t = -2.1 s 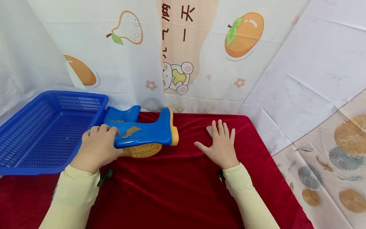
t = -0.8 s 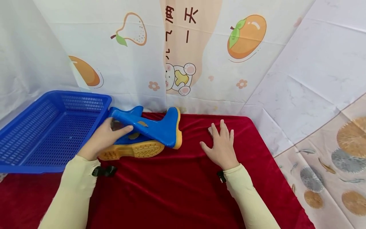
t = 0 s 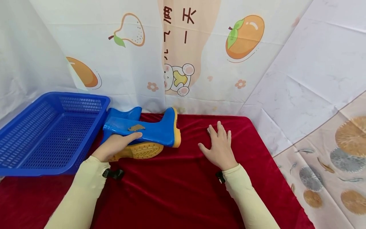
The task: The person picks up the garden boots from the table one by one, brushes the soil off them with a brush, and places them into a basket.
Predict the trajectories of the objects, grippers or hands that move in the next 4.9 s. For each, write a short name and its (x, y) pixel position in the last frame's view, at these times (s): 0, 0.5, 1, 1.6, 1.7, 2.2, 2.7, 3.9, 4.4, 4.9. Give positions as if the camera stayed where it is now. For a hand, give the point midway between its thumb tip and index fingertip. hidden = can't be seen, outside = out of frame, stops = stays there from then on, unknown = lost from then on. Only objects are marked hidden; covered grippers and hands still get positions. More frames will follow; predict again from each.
blue rubber boot with yellow sole: (149, 130) (147, 127) (151, 123) (170, 124) (173, 127) (178, 127) (183, 136) (176, 133) (175, 133) (177, 135)
pink cleaning brush: (211, 134) (211, 134) (211, 134) (211, 134) (211, 134) (211, 134) (215, 134) (221, 123) (219, 121) (221, 113)
left hand: (129, 135) (136, 134) (144, 129) (162, 125) (166, 129) (173, 135) (169, 129) (159, 127) (160, 127) (165, 130)

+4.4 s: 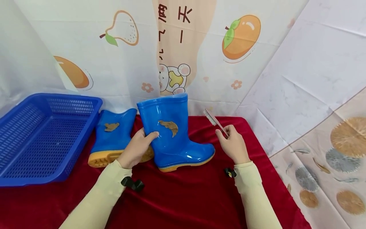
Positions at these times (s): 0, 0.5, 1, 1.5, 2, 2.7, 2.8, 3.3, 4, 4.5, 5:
blue rubber boot with yellow sole: (171, 135) (174, 138) (165, 132) (164, 132) (164, 133) (164, 133) (165, 132) (162, 131) (162, 131) (166, 132) (165, 132)
pink cleaning brush: (216, 122) (219, 115) (183, 122) (181, 124) (183, 128) (184, 123) (184, 123) (184, 124) (182, 125) (179, 126) (179, 124)
right hand: (219, 133) (221, 127) (189, 127) (185, 129) (187, 131) (189, 128) (189, 128) (188, 129) (187, 130) stops

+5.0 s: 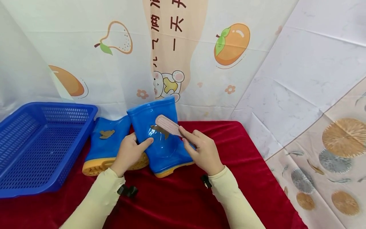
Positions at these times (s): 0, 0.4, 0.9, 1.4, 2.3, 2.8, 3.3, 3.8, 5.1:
left hand: (147, 136) (147, 136) (147, 137) (147, 133) (146, 134) (150, 135) (143, 130) (147, 134) (142, 129)

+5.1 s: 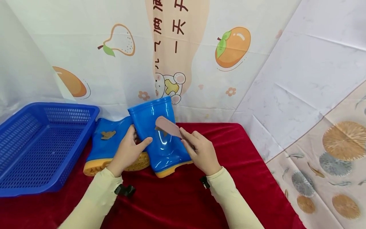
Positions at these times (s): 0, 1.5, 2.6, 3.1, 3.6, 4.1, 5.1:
pink cleaning brush: (173, 130) (172, 133) (175, 133) (174, 133) (182, 135) (185, 126) (180, 134)
right hand: (179, 137) (178, 139) (179, 139) (179, 139) (185, 139) (191, 136) (185, 145)

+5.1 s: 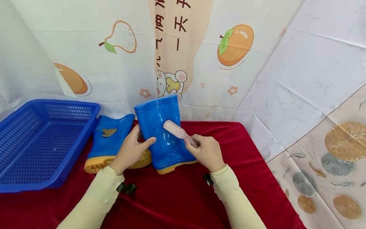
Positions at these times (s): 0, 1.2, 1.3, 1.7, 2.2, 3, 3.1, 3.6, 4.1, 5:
blue rubber boot with yellow sole: (164, 135) (163, 134) (162, 134) (167, 136) (168, 136) (181, 136) (184, 134) (183, 138) (182, 143) (181, 135)
pink cleaning brush: (181, 133) (179, 138) (180, 138) (186, 127) (188, 126) (219, 116) (224, 115) (224, 116) (218, 117) (220, 117)
left hand: (148, 129) (149, 129) (148, 129) (152, 131) (153, 132) (168, 130) (170, 127) (165, 127) (166, 132) (167, 119)
right hand: (186, 143) (184, 151) (187, 153) (190, 142) (194, 142) (215, 133) (217, 131) (216, 129) (214, 133) (212, 130)

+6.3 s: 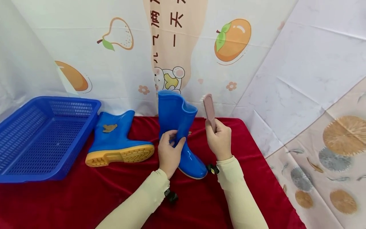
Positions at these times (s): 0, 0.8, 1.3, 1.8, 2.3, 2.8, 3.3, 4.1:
blue rubber boot with yellow sole: (178, 130) (185, 121) (167, 108) (162, 112) (168, 122) (163, 116) stops
pink cleaning brush: (210, 113) (210, 112) (195, 115) (191, 116) (186, 119) (185, 120) (183, 117) (174, 117)
left hand: (179, 135) (175, 116) (151, 98) (146, 103) (161, 117) (149, 108) (145, 106) (148, 110)
right hand: (208, 128) (210, 127) (200, 130) (193, 132) (188, 131) (185, 130) (189, 129) (180, 124)

